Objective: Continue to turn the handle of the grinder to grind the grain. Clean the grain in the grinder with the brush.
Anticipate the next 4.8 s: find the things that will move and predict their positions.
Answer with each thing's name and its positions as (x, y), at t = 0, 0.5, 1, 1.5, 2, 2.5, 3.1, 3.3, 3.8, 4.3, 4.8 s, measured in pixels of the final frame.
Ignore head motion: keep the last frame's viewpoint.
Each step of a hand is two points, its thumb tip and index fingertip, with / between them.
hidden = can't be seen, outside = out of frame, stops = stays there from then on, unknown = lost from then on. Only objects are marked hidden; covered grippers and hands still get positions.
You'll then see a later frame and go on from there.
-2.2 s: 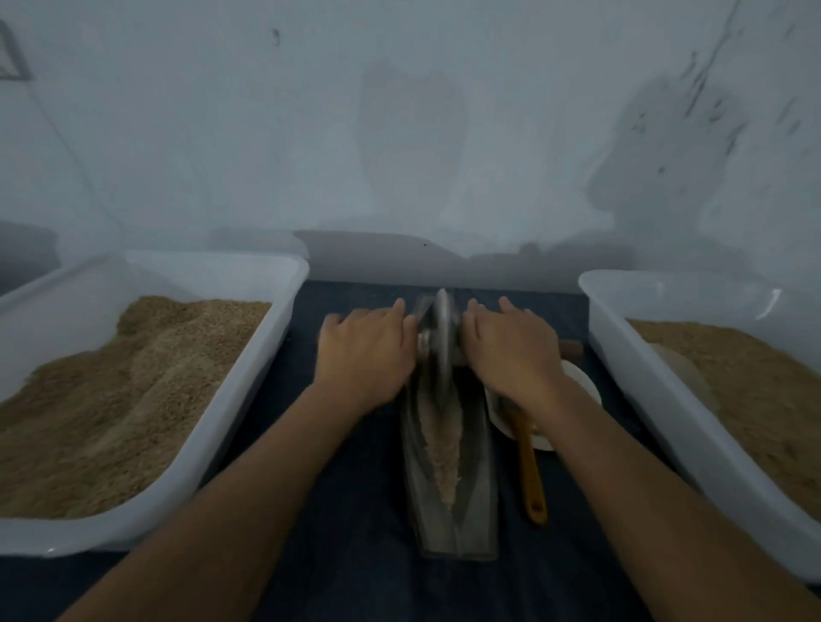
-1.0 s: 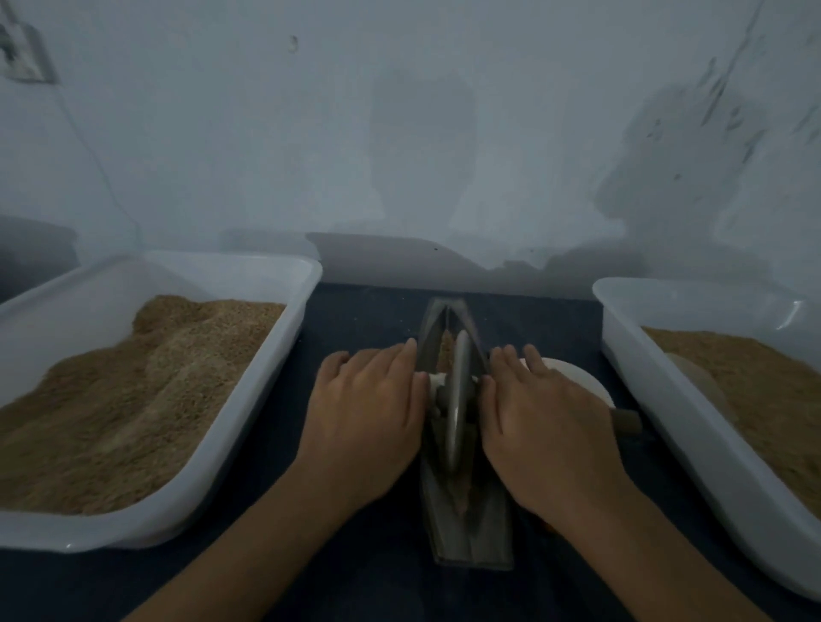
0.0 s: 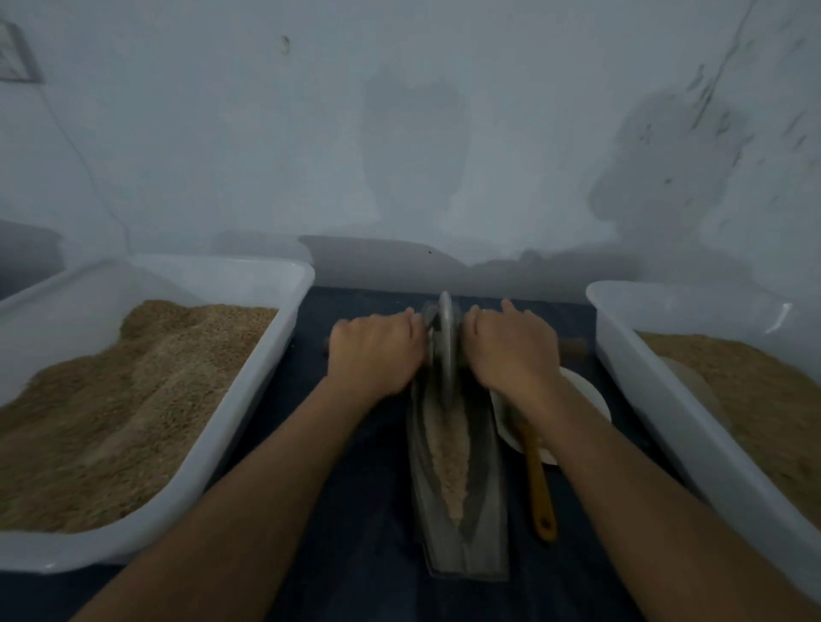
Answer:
metal grinding wheel with wrapped wooden handles: (445, 346) (447, 418) (450, 363) (449, 340) (441, 409) (438, 354) (426, 349) (426, 348) (410, 330) (388, 315) (394, 324)
orange-handled brush: (536, 472) (536, 472) (536, 472) (536, 472) (536, 472) (536, 472) (536, 472) (536, 472) (530, 432) (464, 307) (478, 337)
left hand: (409, 318)/(398, 341) (400, 392)/(399, 382) (411, 338)/(401, 360) (406, 317)/(401, 333) (408, 388)/(396, 357) (406, 345)/(391, 364) (388, 330)/(384, 381) (384, 330)/(381, 380) (363, 321)/(368, 365) (346, 335)/(355, 361) (349, 334)/(359, 363)
right hand: (477, 315)/(477, 326) (481, 393)/(479, 359) (476, 340)/(477, 337) (483, 315)/(478, 331) (472, 380)/(468, 360) (459, 315)/(459, 306) (538, 400)/(520, 401) (570, 512)/(537, 483) (535, 415)/(524, 404) (480, 275)/(482, 291) (484, 275)/(496, 307)

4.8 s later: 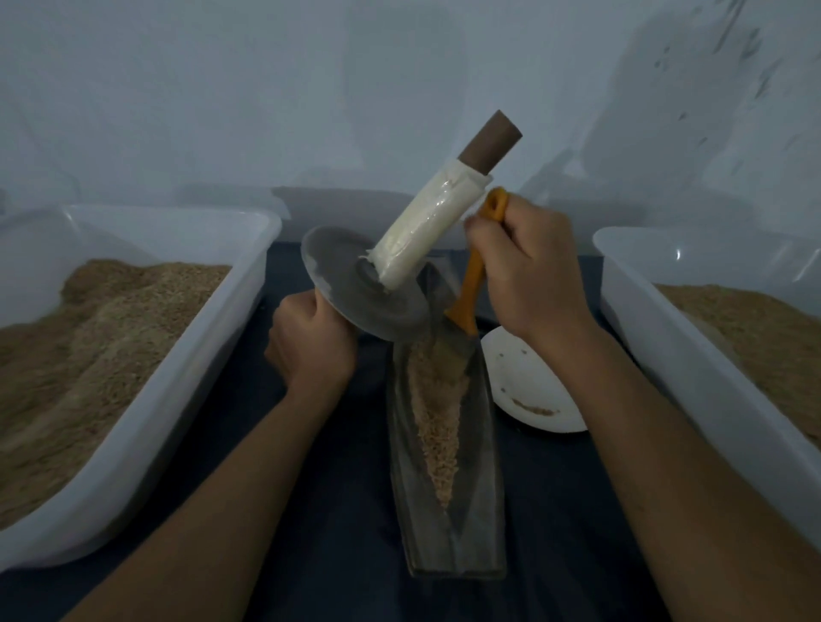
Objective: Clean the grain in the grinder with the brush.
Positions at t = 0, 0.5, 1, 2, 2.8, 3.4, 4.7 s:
metal grinding wheel with wrapped wooden handles: (372, 278) (352, 273) (357, 269) (359, 263) (364, 266) stops
orange-handled brush: (470, 290) (457, 281) (482, 291) (439, 358) (443, 336) (446, 340) (444, 331)
left hand: (320, 291)/(332, 325) (320, 298)/(319, 309) (316, 295)/(324, 307) (307, 279)/(325, 316) stops
right hand: (476, 213)/(491, 252) (470, 222)/(481, 260) (478, 204)/(490, 242) (417, 277)/(433, 293) (430, 258)/(448, 281) stops

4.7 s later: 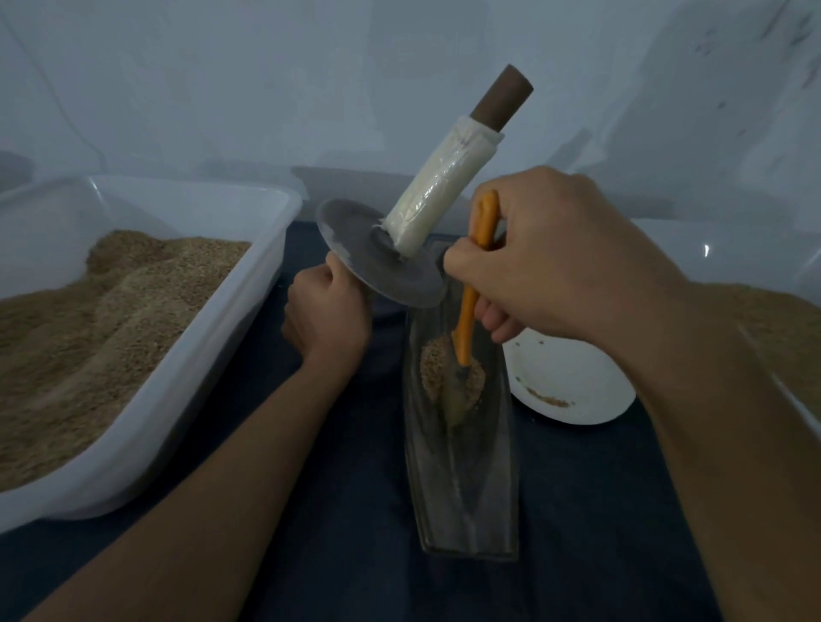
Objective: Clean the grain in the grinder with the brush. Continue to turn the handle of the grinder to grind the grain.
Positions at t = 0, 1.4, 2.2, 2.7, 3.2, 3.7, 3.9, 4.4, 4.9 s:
metal grinding wheel with wrapped wooden handles: (387, 249) (399, 259) (436, 298) (451, 313) (452, 292) (454, 355) (456, 329) (452, 349) (466, 292)
orange-handled brush: (467, 313) (504, 260) (564, 380) (596, 440) stops
left hand: (330, 259)/(342, 301) (339, 271)/(346, 306) (376, 261)/(379, 319) (401, 262)/(390, 320) (405, 254)/(388, 277) (420, 324)/(384, 361) (419, 297)/(389, 324) (425, 328)/(395, 342) (414, 248)/(400, 275)
right hand: (453, 243)/(477, 262) (515, 183)/(521, 222) (579, 428)/(523, 374) (578, 364)/(553, 311) (501, 314)/(509, 294) (530, 400)/(527, 363) (524, 349)/(527, 336) (522, 384)/(530, 354) (504, 313)/(511, 298)

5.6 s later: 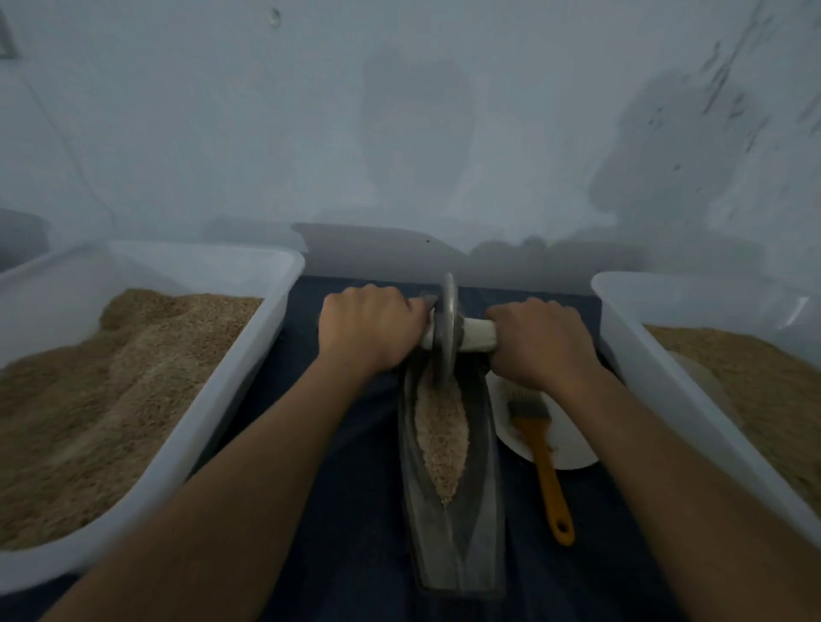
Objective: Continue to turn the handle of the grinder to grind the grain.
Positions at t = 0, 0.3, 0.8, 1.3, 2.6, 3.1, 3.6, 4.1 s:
metal grinding wheel with wrapped wooden handles: (448, 332) (454, 412) (450, 351) (445, 361) (441, 397) (440, 391) (447, 346) (440, 362)
left hand: (410, 301)/(393, 318) (405, 375)/(388, 410) (396, 329)/(391, 342) (389, 346)/(378, 361) (360, 424)/(368, 396) (370, 421)/(374, 391) (389, 348)/(386, 334) (386, 364)/(380, 350)
right hand: (486, 354)/(494, 337) (515, 447)/(517, 412) (497, 367)/(503, 354) (501, 375)/(504, 362) (511, 425)/(516, 402) (510, 417)/(514, 395) (496, 363)/(497, 350) (500, 375)/(499, 364)

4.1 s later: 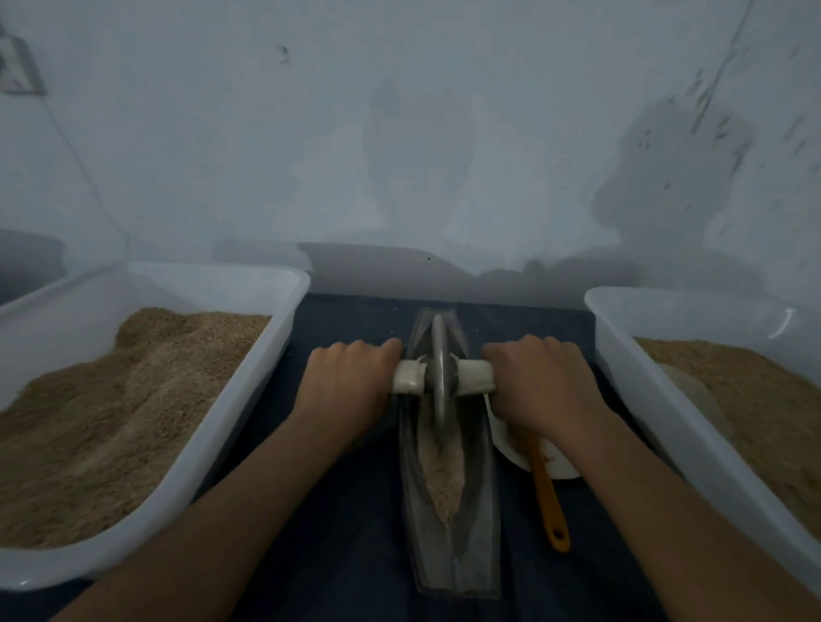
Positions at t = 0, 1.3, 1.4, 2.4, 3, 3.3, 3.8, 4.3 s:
metal grinding wheel with wrapped wooden handles: (440, 376) (450, 405) (445, 378) (444, 359) (447, 350) (443, 403) (448, 349) (439, 401)
left hand: (389, 378)/(382, 364) (371, 435)/(377, 406) (380, 397)/(380, 381) (387, 357)/(382, 354) (397, 341)/(389, 338) (375, 427)/(378, 408) (399, 336)/(395, 338) (375, 433)/(375, 407)
right hand: (498, 388)/(497, 377) (502, 421)/(502, 410) (503, 393)/(503, 387) (492, 371)/(494, 360) (485, 369)/(491, 356) (505, 419)/(509, 406) (484, 369)/(492, 355) (508, 421)/(512, 405)

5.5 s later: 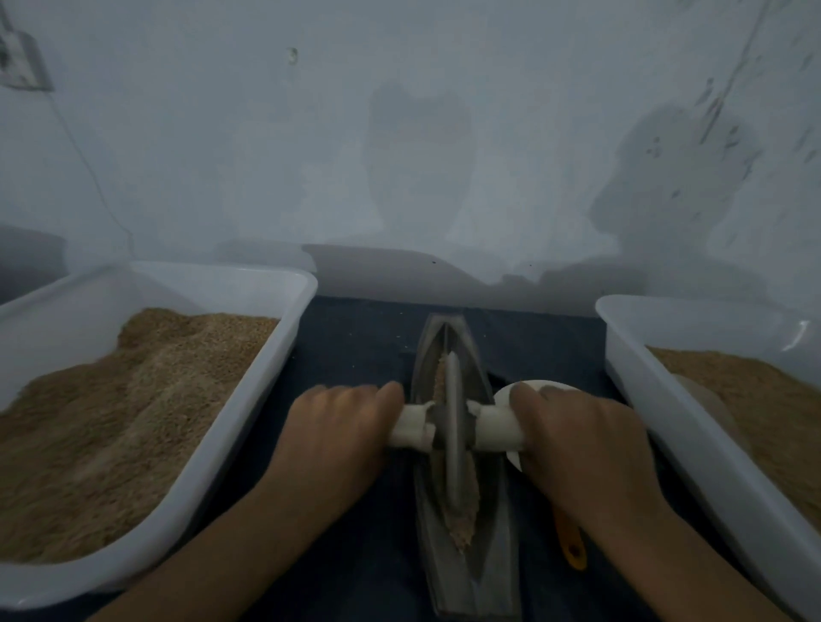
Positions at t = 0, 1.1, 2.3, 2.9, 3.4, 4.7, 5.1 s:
metal grinding wheel with wrapped wooden handles: (453, 427) (449, 365) (452, 421) (454, 418) (445, 362) (462, 428) (459, 360)
left hand: (383, 450)/(386, 428) (401, 357)/(394, 356) (366, 456)/(387, 422) (376, 436)/(391, 411) (400, 364)/(395, 355) (381, 447)/(394, 420) (404, 357)/(403, 347)
right hand: (528, 452)/(531, 432) (501, 378)/(507, 367) (515, 443)/(519, 423) (522, 440)/(523, 419) (496, 387)/(504, 360) (526, 462)/(529, 431) (491, 380)/(507, 364)

